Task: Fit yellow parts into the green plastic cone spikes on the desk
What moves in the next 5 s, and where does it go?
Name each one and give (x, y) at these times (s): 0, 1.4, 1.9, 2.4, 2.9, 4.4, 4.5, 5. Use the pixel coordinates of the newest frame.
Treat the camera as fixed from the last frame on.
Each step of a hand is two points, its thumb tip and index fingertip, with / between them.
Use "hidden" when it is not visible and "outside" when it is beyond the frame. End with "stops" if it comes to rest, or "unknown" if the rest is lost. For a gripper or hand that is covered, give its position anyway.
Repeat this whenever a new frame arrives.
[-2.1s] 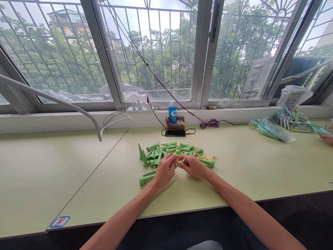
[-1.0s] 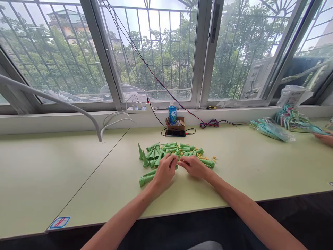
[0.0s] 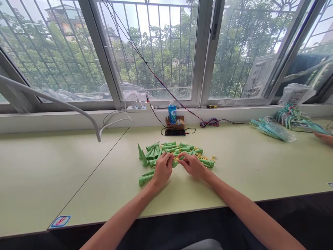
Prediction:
left hand: (173, 156)/(175, 161) (173, 159)/(177, 163) (174, 159)/(176, 163) (172, 156)/(175, 152) (172, 158)/(177, 162) (174, 159)/(179, 160) (177, 160)/(180, 159) (179, 162)/(179, 163)
right hand: (180, 161)/(178, 160) (179, 161)/(183, 167) (179, 162)/(185, 167) (179, 162)/(184, 168) (179, 164)/(183, 168) (181, 159)/(182, 164) stops

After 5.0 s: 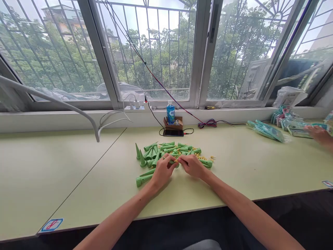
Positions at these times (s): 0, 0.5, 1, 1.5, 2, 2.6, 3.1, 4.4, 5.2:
left hand: (177, 162)/(177, 163) (176, 161)/(176, 164) (174, 163)/(176, 164) (175, 161)/(175, 158) (174, 161)/(175, 163) (175, 161)/(175, 164) (175, 165)/(179, 159) (177, 169)/(182, 152) (175, 165)/(177, 154)

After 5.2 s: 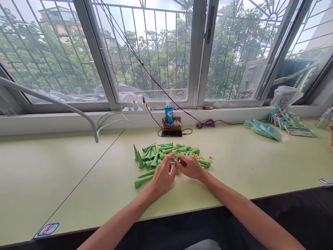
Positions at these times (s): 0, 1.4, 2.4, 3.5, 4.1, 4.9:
green plastic cone spike: (176, 164) (191, 143) stops
left hand: (174, 166)/(176, 155) (177, 166)/(178, 160) (177, 167)/(179, 162) (177, 174)/(181, 177) (159, 154)/(162, 154) (139, 153)/(138, 153)
right hand: (177, 161)/(182, 166) (190, 137)/(192, 141) (208, 158)/(206, 157) (173, 155)/(172, 158) (174, 161)/(177, 164) (176, 160)/(175, 162)

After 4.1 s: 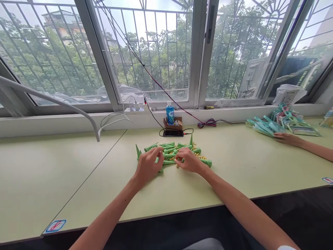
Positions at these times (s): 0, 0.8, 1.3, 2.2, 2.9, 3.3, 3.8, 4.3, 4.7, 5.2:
green plastic cone spike: (138, 151) (137, 150) (153, 167) (174, 164) (181, 167) (179, 167) (177, 163) (172, 159) (172, 157) (170, 156)
small yellow plastic pin: hidden hidden hidden hidden hidden hidden (182, 145) (174, 155) (176, 154) (177, 155)
left hand: (161, 154)/(164, 153) (142, 153)/(141, 152) (157, 165)/(150, 173) (178, 163)/(173, 169) (185, 172)/(177, 176) (183, 171)/(179, 175) (180, 164)/(179, 167) (176, 158)/(175, 161) (175, 157)/(174, 158) (174, 155)/(172, 156)
right hand: (176, 160)/(179, 164) (178, 160)/(177, 161) (173, 167)/(175, 168) (180, 152)/(179, 153) (180, 147)/(178, 148) (179, 149)/(178, 149) (182, 145)/(182, 147) (176, 156)/(177, 159) (178, 155)/(174, 151) (178, 156)/(177, 154)

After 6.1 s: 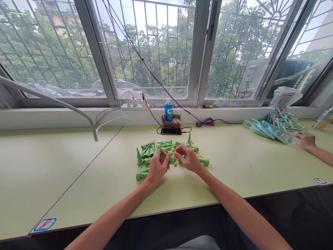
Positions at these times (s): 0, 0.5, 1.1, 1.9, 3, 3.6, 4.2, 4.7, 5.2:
green plastic cone spike: (167, 155) (167, 155) (167, 156) (167, 157) (168, 157) (172, 155) (173, 160) (172, 150) (170, 157)
left hand: (171, 153)/(169, 155) (172, 155)/(169, 156) (171, 156)/(170, 156) (172, 156)/(171, 157) (172, 157)/(172, 158) (164, 154)/(169, 151) (173, 158)/(172, 151) (170, 154)/(167, 151) (167, 152)/(169, 164)
right hand: (175, 154)/(176, 154) (174, 154)/(178, 157) (173, 155)/(175, 159) (173, 154)/(180, 162) (174, 154)/(180, 163) (178, 148)/(181, 158) (177, 150)/(182, 160) (179, 147)/(181, 157) (175, 152)/(179, 160)

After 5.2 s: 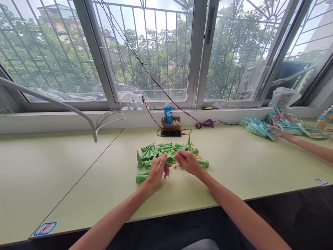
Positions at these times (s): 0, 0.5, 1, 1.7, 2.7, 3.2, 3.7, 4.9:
left hand: (167, 154)/(169, 166) (174, 161)/(175, 158) (168, 154)/(169, 165) (175, 161)/(170, 166) (172, 157)/(170, 163) (174, 159)/(174, 154) (171, 156)/(170, 164) (170, 155)/(171, 160)

